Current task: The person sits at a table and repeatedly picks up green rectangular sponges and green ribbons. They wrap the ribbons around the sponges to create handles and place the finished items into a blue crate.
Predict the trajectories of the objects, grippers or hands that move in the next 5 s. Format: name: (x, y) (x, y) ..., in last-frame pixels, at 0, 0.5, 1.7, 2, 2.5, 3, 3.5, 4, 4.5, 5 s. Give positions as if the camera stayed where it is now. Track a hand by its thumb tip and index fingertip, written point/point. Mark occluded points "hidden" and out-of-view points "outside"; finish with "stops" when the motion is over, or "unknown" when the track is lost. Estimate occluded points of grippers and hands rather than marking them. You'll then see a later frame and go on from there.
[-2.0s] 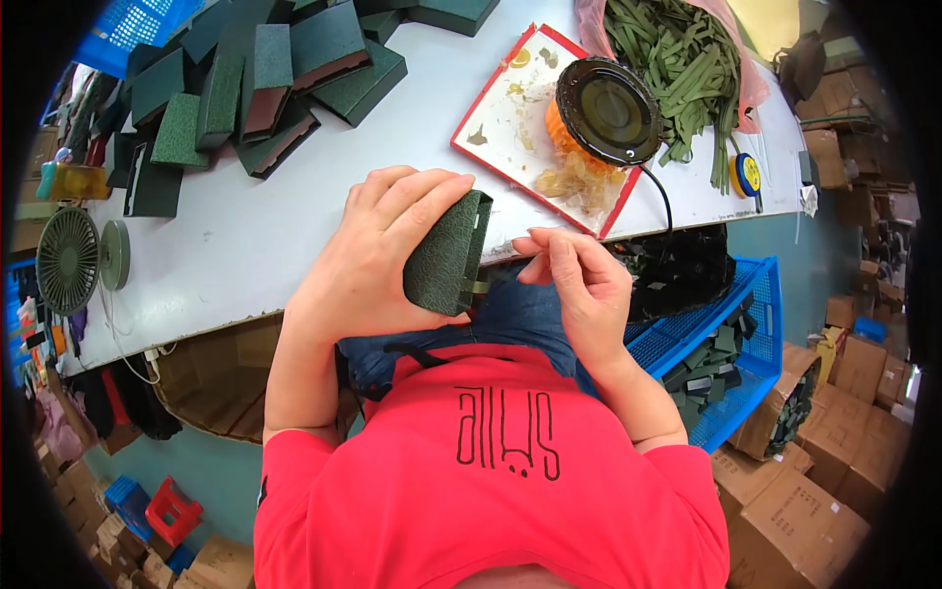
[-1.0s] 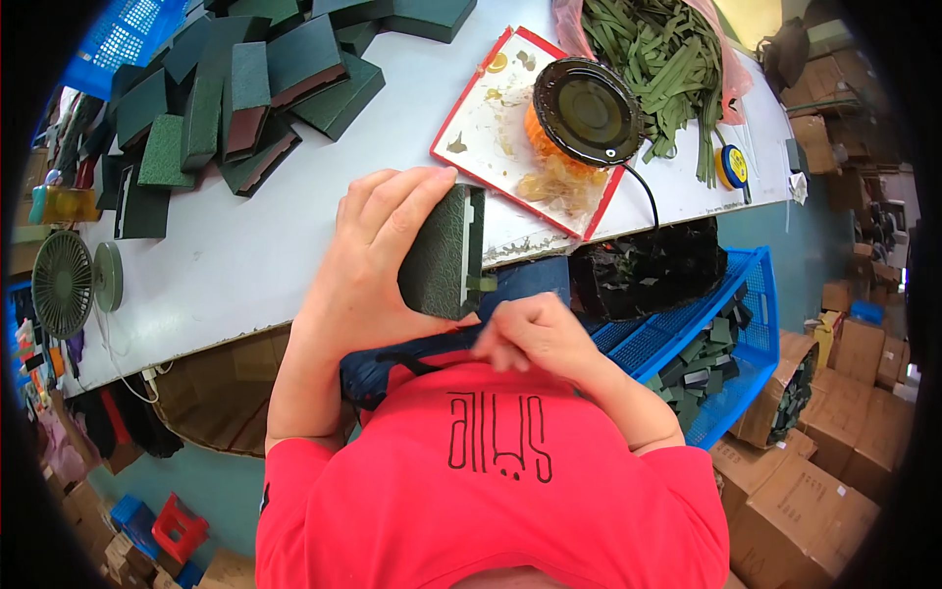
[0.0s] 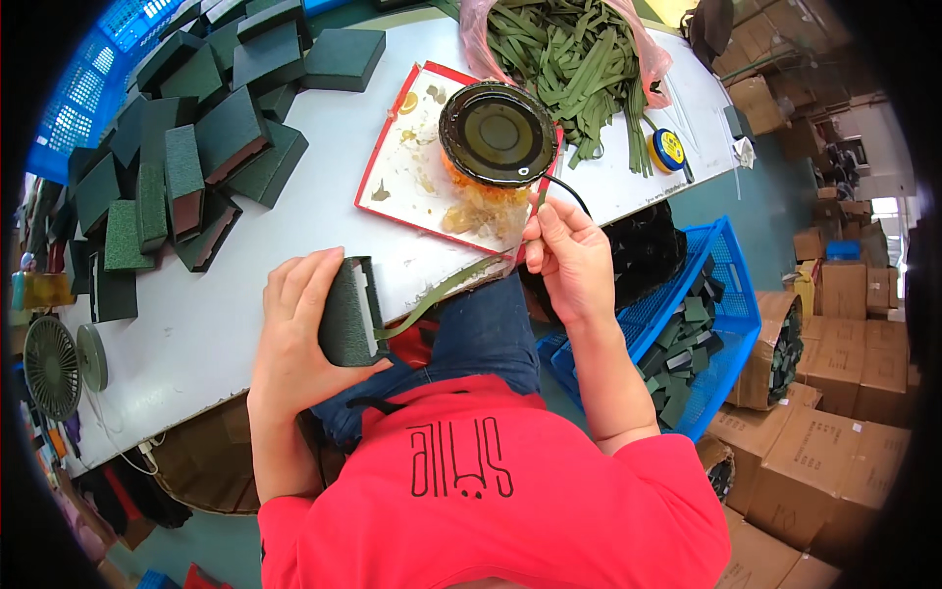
dark green box: (352, 311) (384, 312) (393, 340) (403, 344) (396, 338) (296, 282) (286, 290) (295, 278) (300, 289) (306, 292)
olive green ribbon: (461, 277) (467, 275) (449, 382) (441, 371) (453, 356) (373, 238) (277, 207) (303, 290) (304, 287) (311, 289)
left hand: (372, 358)/(340, 252) (405, 362)/(383, 248) (407, 383)/(405, 266) (408, 387)/(423, 284) (408, 383)/(409, 271) (322, 316)/(279, 229) (243, 297)/(237, 296) (308, 324)/(294, 269) (313, 329)/(294, 253) (320, 329)/(305, 254)
right hand: (549, 207)/(535, 204) (537, 184)/(531, 194) (431, 309)/(446, 316) (430, 313)/(454, 327) (435, 297)/(432, 314) (565, 204)/(563, 196) (590, 131)/(585, 115) (587, 136)/(582, 121) (587, 149)/(591, 136) (593, 176)/(596, 145)

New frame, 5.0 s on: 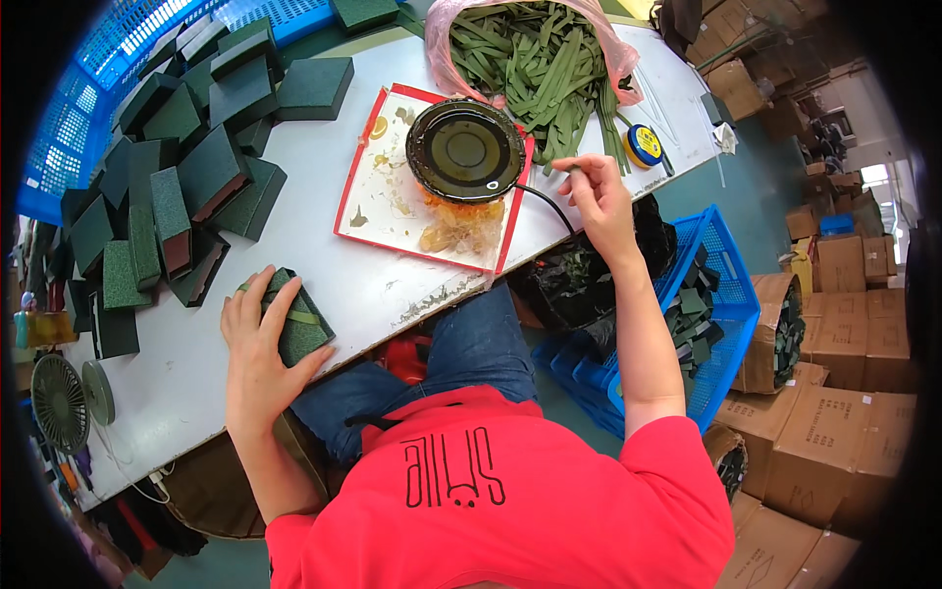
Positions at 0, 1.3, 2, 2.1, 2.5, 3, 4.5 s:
dark green box: (296, 320) (299, 321) (301, 319) (300, 319) (305, 320) (306, 317) (357, 343)
olive green ribbon: (300, 317) (302, 319) (304, 317) (303, 318) (308, 318) (311, 319) (357, 348)
olive green ribbon: hidden hidden (511, 292) (521, 284) (509, 257) (504, 255) (403, 363)
left hand: (312, 354)/(291, 284) (312, 357)/(293, 286) (315, 356)/(295, 285) (318, 355)/(296, 284) (325, 356)/(300, 283) (325, 353)/(303, 283) (372, 379)/(356, 288)
right hand: (567, 180)/(568, 149) (597, 209)/(597, 203) (515, 239)/(511, 227) (515, 229)/(509, 227) (510, 197)/(502, 207) (511, 199)/(511, 212) (407, 355)/(413, 351)

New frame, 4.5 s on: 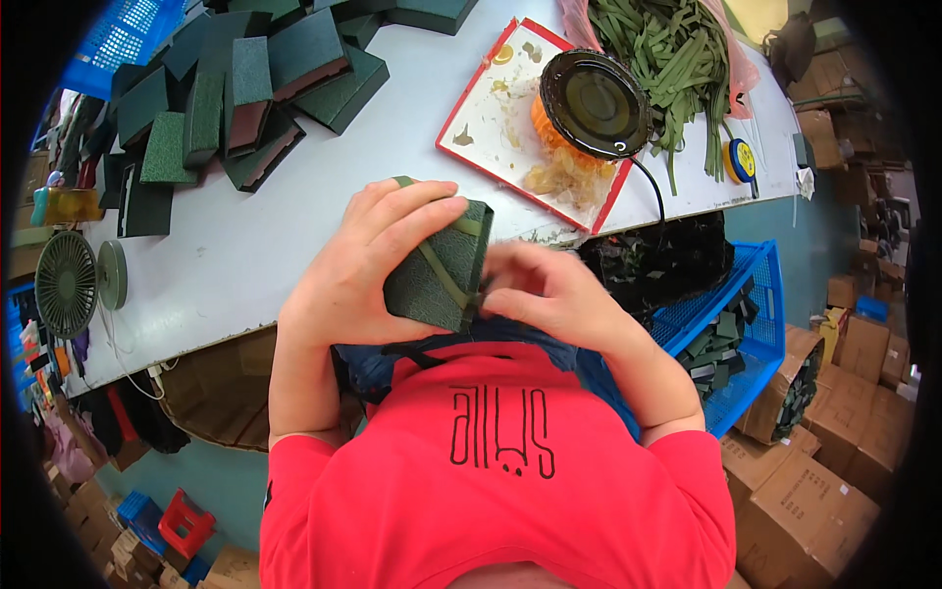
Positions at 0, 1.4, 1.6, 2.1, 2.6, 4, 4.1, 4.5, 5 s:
dark green box: (440, 265) (441, 250) (442, 251) (442, 256) (441, 262) (452, 286) (449, 282) (343, 235) (183, 309)
olive green ribbon: (439, 271) (421, 258) (430, 263) (432, 265) (435, 267) (445, 284) (444, 282) (316, 241) (186, 243)
olive green ribbon: (478, 300) (554, 254) (558, 261) (557, 258) (550, 310) (525, 311) (522, 301) (441, 207) (200, 239)
left hand: (440, 309)/(462, 204) (423, 310)/(423, 198) (435, 312)/(437, 207) unknown
right hand: (487, 292)/(491, 290) (629, 179)/(617, 181) (621, 174)/(607, 181) (613, 161)/(601, 177) (571, 227)/(566, 236) (506, 237)/(493, 245) (519, 225)/(508, 225) (682, 195)/(658, 196) (673, 176)/(678, 177)

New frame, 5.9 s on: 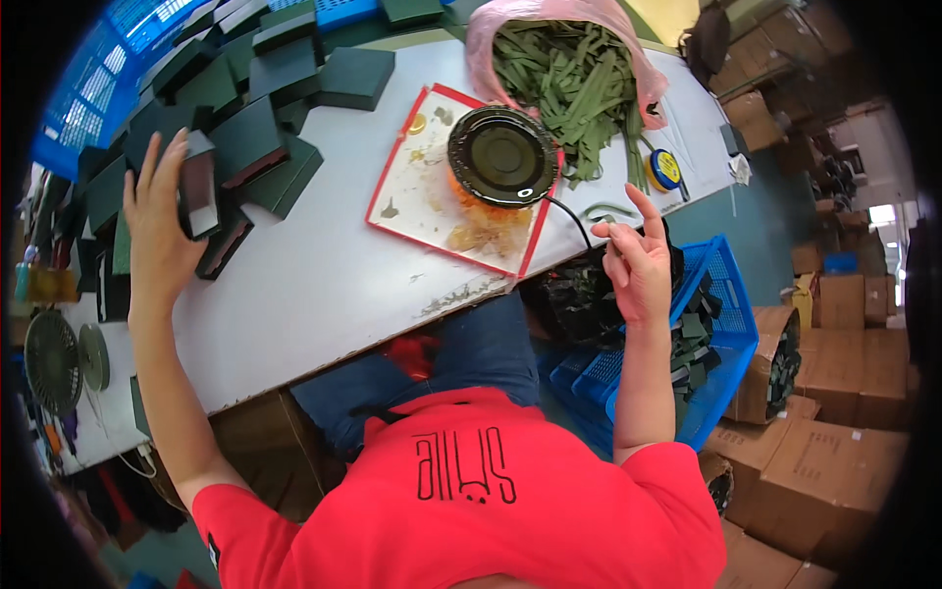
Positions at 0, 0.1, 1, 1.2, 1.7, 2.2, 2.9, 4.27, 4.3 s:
dark green box: (197, 187) (201, 203) (335, 299) (337, 300) (337, 299) (337, 299) (375, 325) (376, 316) (381, 317)
olive green ribbon: (606, 211) (605, 215) (523, 285) (534, 270) (531, 259) (527, 260) (431, 346) (425, 334) (428, 336)
left hand: (198, 211)/(187, 143) (221, 225)/(170, 149) (341, 335)/(320, 243) (339, 335)/(318, 244) (339, 335)/(318, 245) (337, 334)/(319, 244) (387, 365)/(387, 261) (391, 356)/(383, 255) (394, 357)/(387, 256)
right hand: (619, 227)/(621, 194) (621, 236)/(617, 202) (537, 264)/(530, 261) (538, 248)/(529, 242) (544, 214)/(531, 222) (537, 207)/(534, 223) (437, 347)/(444, 355) (443, 380)/(439, 400) (438, 380)/(428, 392)

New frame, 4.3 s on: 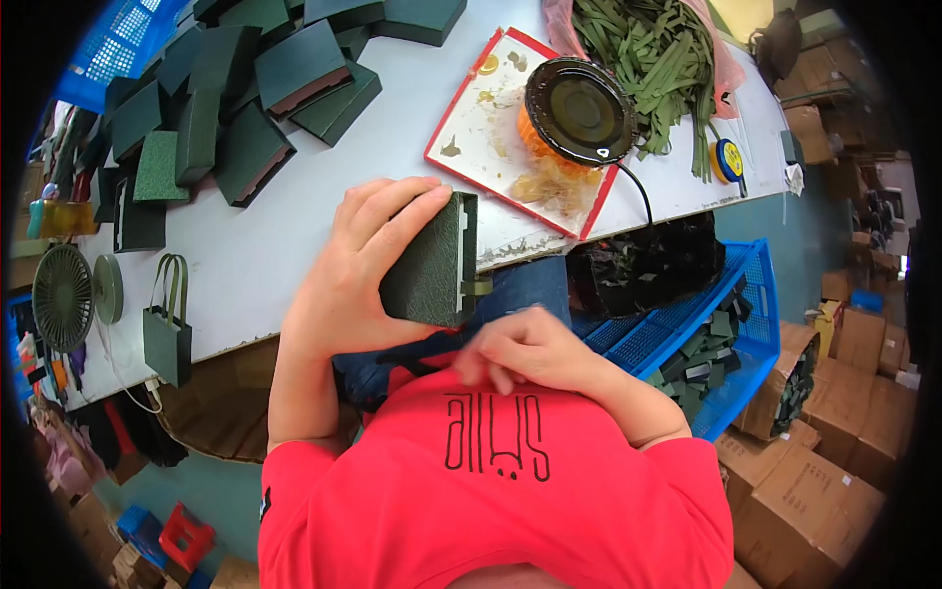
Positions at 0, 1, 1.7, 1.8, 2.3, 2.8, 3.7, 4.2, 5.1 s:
dark green box: (431, 261) (400, 270) (434, 276) (434, 277) (440, 285) (446, 301) (428, 283) (433, 274) (432, 307)
olive green ribbon: (480, 287) (535, 265) (544, 260) (545, 260) (530, 322) (527, 342) (492, 282) (540, 274) (508, 312)
left hand: (437, 307)/(449, 193) (400, 321)/(405, 210) (433, 321)/(451, 225) (433, 323)/(451, 225) (437, 331)/(458, 215) (441, 341)/(476, 224) (427, 326)/(450, 215) (429, 320)/(449, 203) (424, 355)/(448, 234)
right hand: (481, 336)/(467, 348) (618, 201)/(602, 197) (607, 166)/(600, 179) (608, 166)/(600, 179) (541, 259)/(542, 266) (492, 272)/(508, 285) (534, 257)/(526, 261) (582, 248)/(571, 258) (560, 257)/(570, 216)

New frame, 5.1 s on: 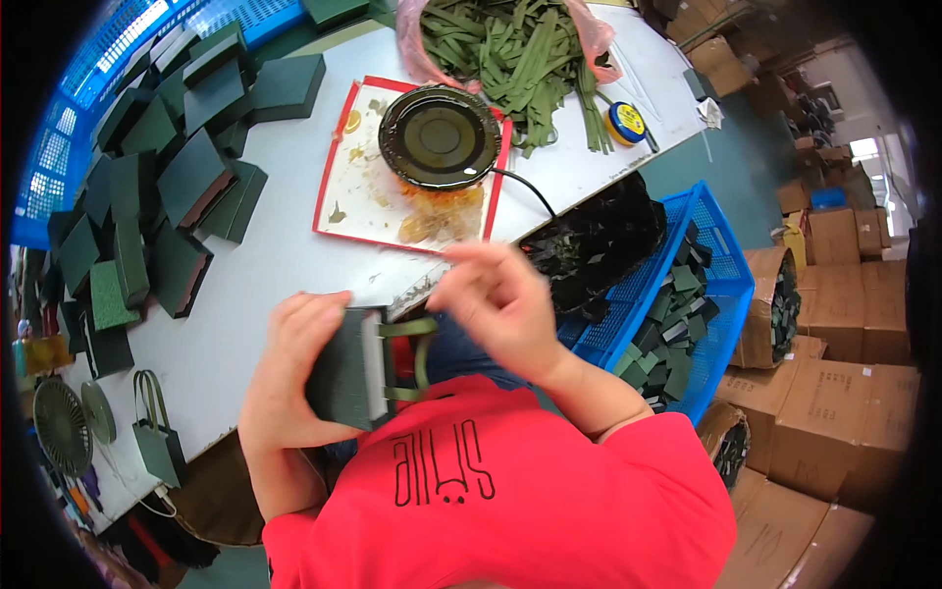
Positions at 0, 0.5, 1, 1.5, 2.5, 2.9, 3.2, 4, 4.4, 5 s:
dark green box: (352, 368) (243, 324) (201, 321) (258, 323) (274, 325) (276, 324) (277, 324) (279, 323) (281, 320) hidden
olive green ribbon: (422, 353) (247, 242) (177, 298) (256, 328) (262, 338) (265, 335) (267, 335) (277, 331) (279, 327) hidden
olive green ribbon: hidden hidden (546, 143) (551, 146) (539, 140) (540, 193) (536, 185) (638, 3) (523, 194) (492, 237)
left hand: (365, 410)/(340, 303) (222, 326)/(203, 301) (224, 344)/(207, 366) (281, 358)/(244, 282) (306, 361)/(258, 281) (309, 360)/(262, 283) (309, 359)/(262, 282) (303, 359)/(266, 278) (305, 355)/(268, 276) unknown
right hand: (457, 287)/(456, 245) (564, 159)/(561, 141) (552, 162)/(556, 147) (567, 167)/(568, 166) (543, 139)/(548, 135) (555, 156)/(568, 147) (559, 146)/(569, 148) (639, 16)/(631, 11) (528, 200)/(518, 207) (496, 184)/(488, 194)

